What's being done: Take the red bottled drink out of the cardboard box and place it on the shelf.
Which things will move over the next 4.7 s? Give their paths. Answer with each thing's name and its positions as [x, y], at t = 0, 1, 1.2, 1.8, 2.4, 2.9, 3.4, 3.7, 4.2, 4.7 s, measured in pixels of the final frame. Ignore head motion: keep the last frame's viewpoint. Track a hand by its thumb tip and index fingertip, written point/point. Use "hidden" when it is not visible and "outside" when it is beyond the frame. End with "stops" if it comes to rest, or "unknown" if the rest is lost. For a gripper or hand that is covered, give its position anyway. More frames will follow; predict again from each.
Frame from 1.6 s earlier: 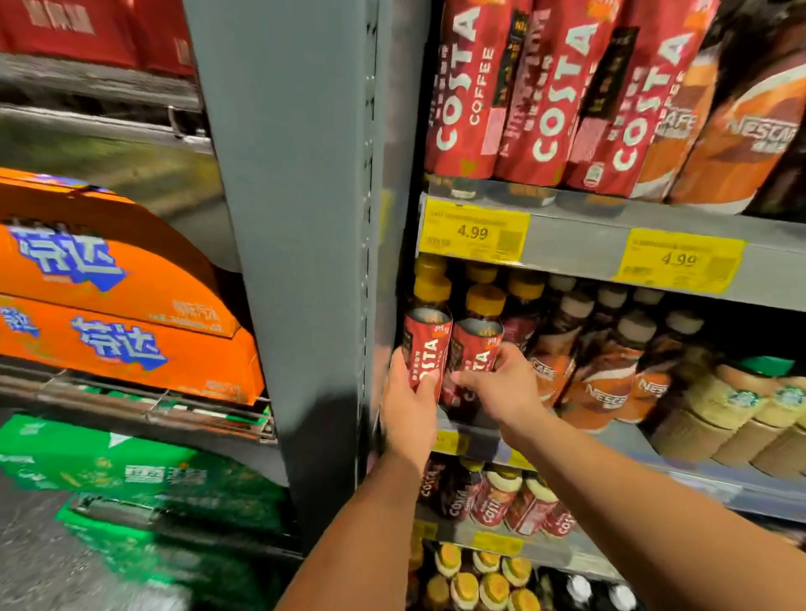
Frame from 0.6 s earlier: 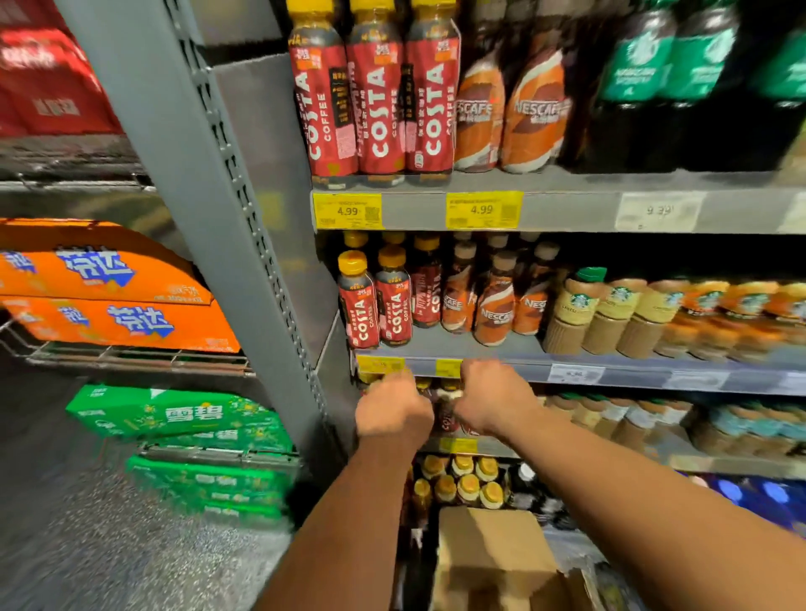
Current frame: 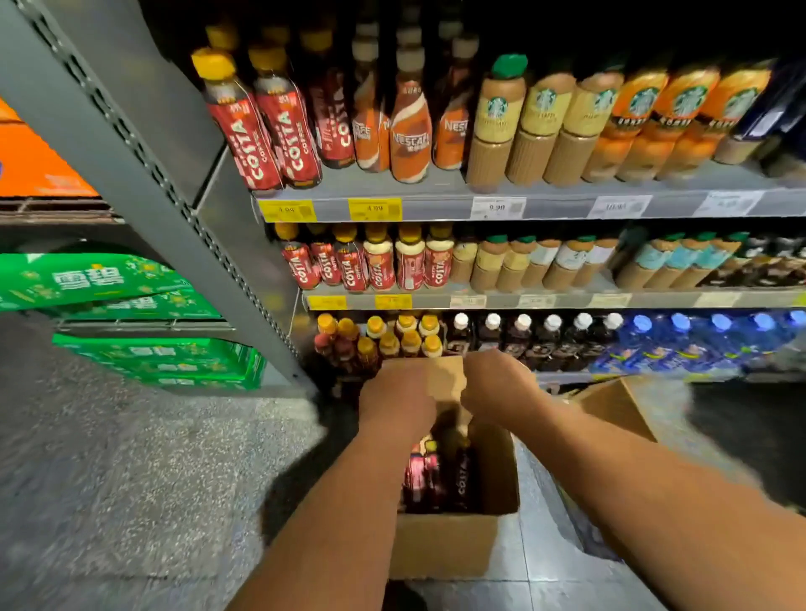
red and purple Costa bottle with yellow cap: [435, 476] [435, 476] [436, 473] [448, 480] [439, 473] [440, 423] [462, 312] [470, 200] outside hidden
red and purple Costa bottle with yellow cap: [465, 474] [465, 474] [462, 471] [466, 472] [463, 469] [474, 423] [530, 312] [596, 180] hidden hidden
left hand: [423, 385]/[423, 377] [442, 477]/[438, 473] [441, 482]/[439, 482] [450, 482]/[433, 472] [442, 472]/[433, 464] [448, 438]/[444, 426] [485, 357]/[475, 332] [525, 247]/[502, 207] unknown
right hand: [473, 384]/[471, 377] [458, 484]/[467, 485] [452, 485]/[464, 486] [455, 490]/[462, 486] [451, 494]/[456, 478] [454, 456]/[470, 432] [507, 379]/[524, 327] [558, 285]/[594, 207] unknown

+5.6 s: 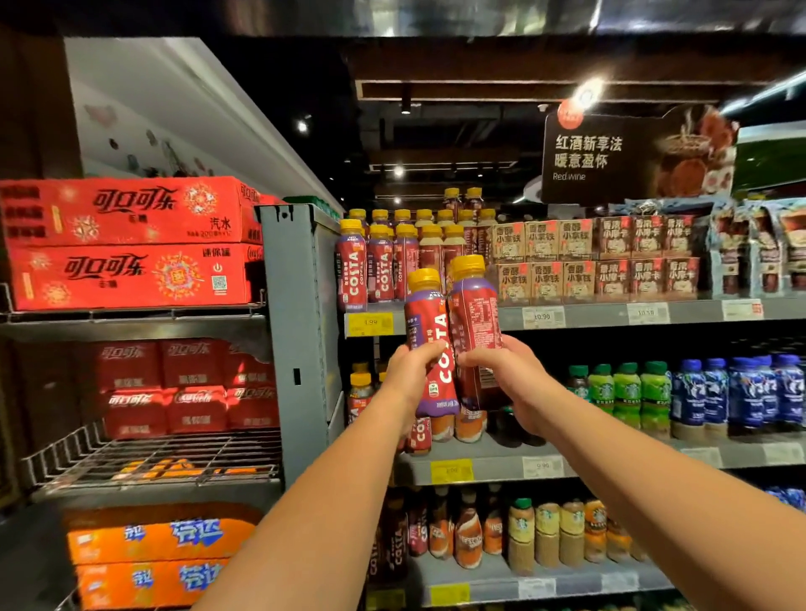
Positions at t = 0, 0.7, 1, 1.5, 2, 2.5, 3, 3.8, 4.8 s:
red and purple Costa bottle with yellow cap: [431, 343] [437, 282] [421, 265] [404, 246] [395, 266] [391, 263] [382, 263] [375, 264] [377, 268]
red and purple Costa bottle with yellow cap: [475, 331] [474, 272] [456, 258] [434, 249] [423, 265] [423, 266] [420, 263] [407, 264] [407, 267]
left hand: [446, 346]/[441, 349] [447, 276]/[438, 281] [447, 262]/[421, 263] [422, 243]/[407, 241] [409, 261]/[388, 259] [409, 276]/[380, 267] [401, 285]/[372, 276] [392, 284]/[366, 279] [458, 379]/[442, 366]
right hand: [457, 357]/[457, 344] [464, 288]/[461, 283] [447, 272]/[449, 267] [425, 253]/[427, 253] [416, 271]/[418, 273] [418, 292]/[422, 278] [416, 293]/[427, 277] [403, 293]/[424, 285] [488, 387]/[498, 385]

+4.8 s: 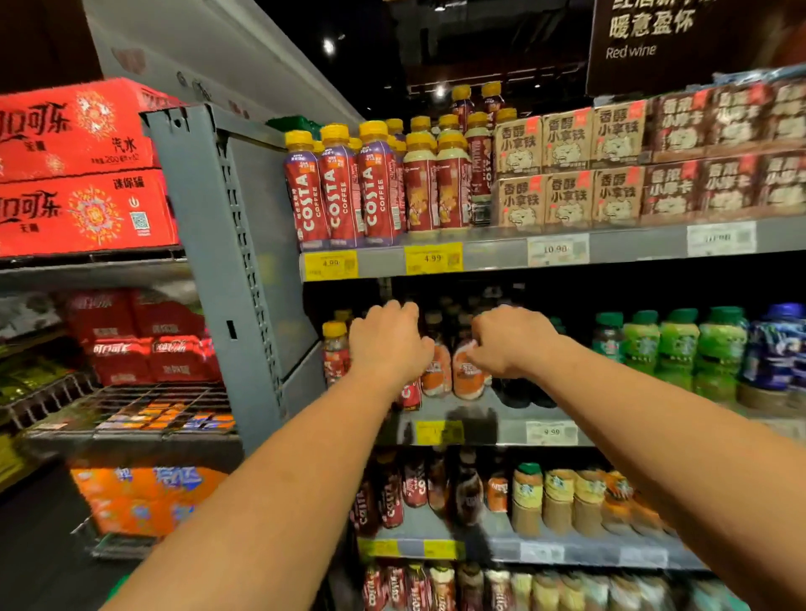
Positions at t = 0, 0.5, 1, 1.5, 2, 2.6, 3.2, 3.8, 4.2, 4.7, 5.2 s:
left hand: [424, 332]/[410, 315] [454, 519]/[441, 496] outside outside outside outside outside outside outside outside outside
right hand: [464, 343]/[482, 340] [486, 538]/[506, 535] outside outside outside outside outside outside outside outside outside

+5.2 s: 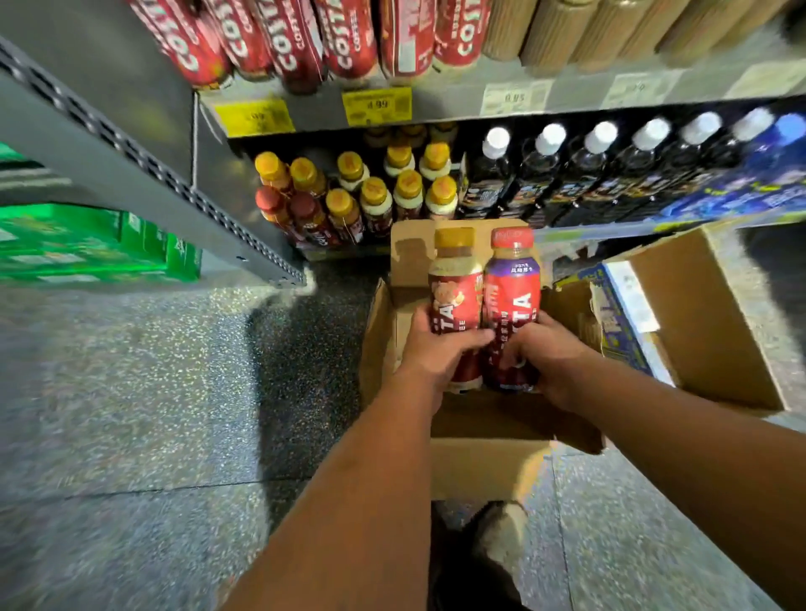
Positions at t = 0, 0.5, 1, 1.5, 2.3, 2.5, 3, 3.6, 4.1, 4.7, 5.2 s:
red and cream Costa bottle with yellow cap: [456, 309] [575, 11] hidden hidden hidden hidden hidden hidden hidden hidden hidden
red and purple Costa bottle with red cap: [511, 309] outside hidden hidden hidden hidden hidden hidden hidden hidden hidden
left hand: [497, 340]/[456, 306] outside unknown
right hand: [504, 370]/[487, 321] [717, 152]/[680, 48] unknown

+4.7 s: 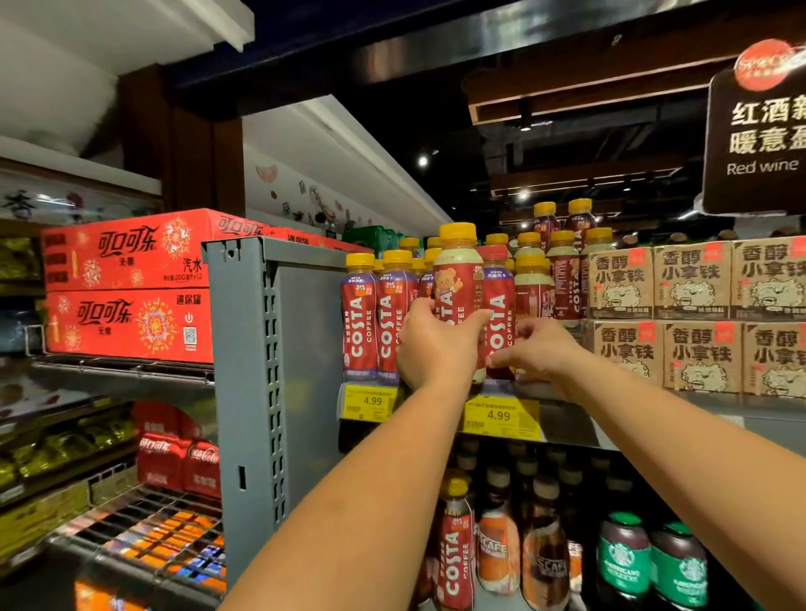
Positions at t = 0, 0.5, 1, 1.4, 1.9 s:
red and cream Costa bottle with yellow cap: [458, 300] [507, 295] [549, 298] [537, 315] [534, 317]
left hand: [487, 299]/[443, 303] [544, 297]/[492, 303] [473, 284]/[500, 314] [463, 294]/[485, 315] [454, 297]/[484, 323]
right hand: [483, 367]/[497, 341] [504, 342]/[501, 305] [528, 331]/[550, 301] [528, 349]/[543, 321] [517, 345]/[527, 328]

